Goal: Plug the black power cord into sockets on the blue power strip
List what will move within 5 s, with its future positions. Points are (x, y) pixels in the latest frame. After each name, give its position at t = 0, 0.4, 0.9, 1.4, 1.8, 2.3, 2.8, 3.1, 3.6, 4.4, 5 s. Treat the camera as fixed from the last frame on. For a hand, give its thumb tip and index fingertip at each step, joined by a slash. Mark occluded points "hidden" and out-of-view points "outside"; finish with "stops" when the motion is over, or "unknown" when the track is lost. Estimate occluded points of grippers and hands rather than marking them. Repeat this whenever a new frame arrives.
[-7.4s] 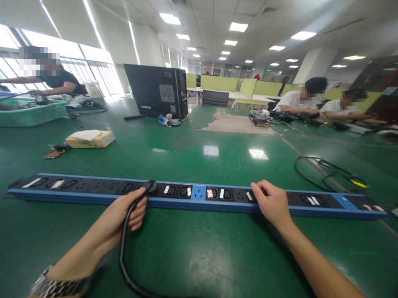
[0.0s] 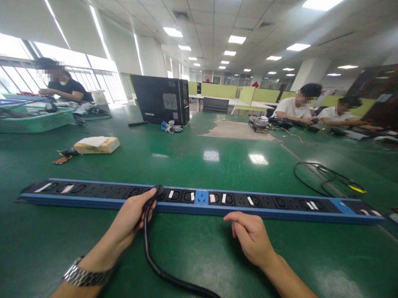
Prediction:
black power cord: (147, 252) (143, 253) (166, 274) (151, 220) (151, 220) (172, 254) (175, 244) (215, 256) (223, 256) (225, 259) (213, 248)
left hand: (157, 189)/(153, 207) (160, 190)/(152, 210) (211, 221)/(201, 225) (230, 237)/(224, 242) (231, 236)/(225, 236) (160, 186)/(149, 208) (156, 181)/(154, 191) (195, 188)/(190, 208) (205, 189)/(191, 208) (196, 193)/(199, 190) (189, 192)/(192, 189)
right hand: (235, 222)/(223, 223) (228, 297)/(235, 289) (229, 291)/(228, 295) (233, 241)/(232, 244) (232, 242)/(232, 245) (228, 242)/(235, 245) (225, 244)/(233, 247) (256, 246)/(266, 245) (263, 248)/(269, 244) (271, 262)/(266, 244) (197, 189)/(201, 189)

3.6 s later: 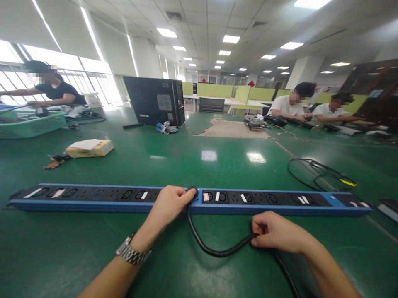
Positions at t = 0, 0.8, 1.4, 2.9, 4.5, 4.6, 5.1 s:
black power cord: (216, 253) (219, 256) (207, 246) (260, 241) outside (373, 258) (336, 246)
left hand: (198, 188)/(184, 207) (189, 193)/(193, 189) (183, 192)/(187, 189) stops
right hand: (256, 243)/(262, 240) (264, 257)/(259, 240) (190, 188)/(196, 188) (235, 186)/(237, 190) (365, 212)/(364, 216) (319, 200)/(320, 207) (284, 189)/(288, 196)

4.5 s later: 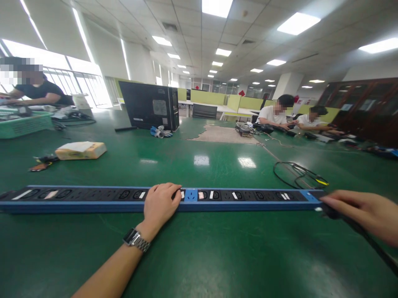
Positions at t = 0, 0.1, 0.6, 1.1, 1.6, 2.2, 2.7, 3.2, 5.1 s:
black power cord: (364, 234) (333, 236) (309, 233) (305, 236) (339, 230) (359, 229) (354, 229) (350, 232) (345, 242)
right hand: (326, 200)/(327, 205) (295, 194)/(296, 201) (268, 187)/(273, 193) (267, 192)/(273, 192) (297, 175)/(303, 180) (312, 188)/(314, 192) (308, 190)/(313, 193) (305, 188)/(308, 192) (299, 192)/(305, 195)

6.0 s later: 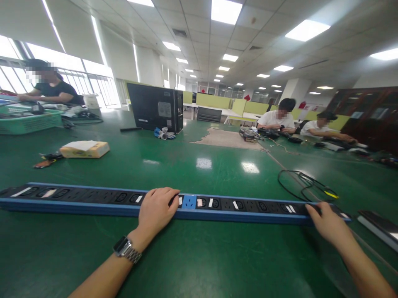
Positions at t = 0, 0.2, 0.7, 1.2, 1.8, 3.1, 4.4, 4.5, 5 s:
black power cord: (341, 261) (341, 265) (342, 262) (351, 254) (291, 243) (307, 248) stops
left hand: (178, 196)/(180, 193) (178, 196)/(180, 193) (178, 196)/(180, 193) (178, 196)/(180, 193) (192, 209)/(195, 203) (192, 208)/(196, 200) (222, 249)/(213, 248) (231, 273)/(221, 270) (233, 274)/(225, 280)
right hand: (307, 205)/(313, 208) (308, 205)/(314, 209) (309, 206)/(313, 209) (316, 194)/(316, 198) (278, 208)/(278, 206) (276, 201)/(283, 209) stops

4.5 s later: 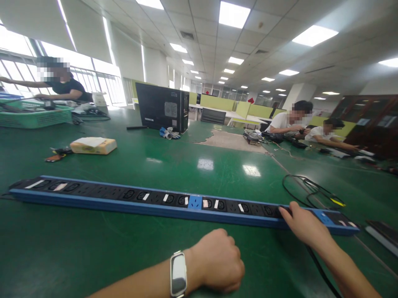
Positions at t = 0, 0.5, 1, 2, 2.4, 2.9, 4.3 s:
black power cord: (314, 258) (315, 259) (318, 253) (295, 245) (261, 245) (257, 244) (248, 247)
left hand: (237, 277)/(227, 273) (238, 278)/(230, 283) (188, 192)/(184, 193) (186, 194)/(182, 197) stops
right hand: (282, 208)/(288, 215) (281, 208)/(289, 216) (281, 205)/(288, 214) (260, 198)/(268, 209) (239, 199)/(248, 209) (236, 197)/(243, 208) (232, 200)/(237, 212)

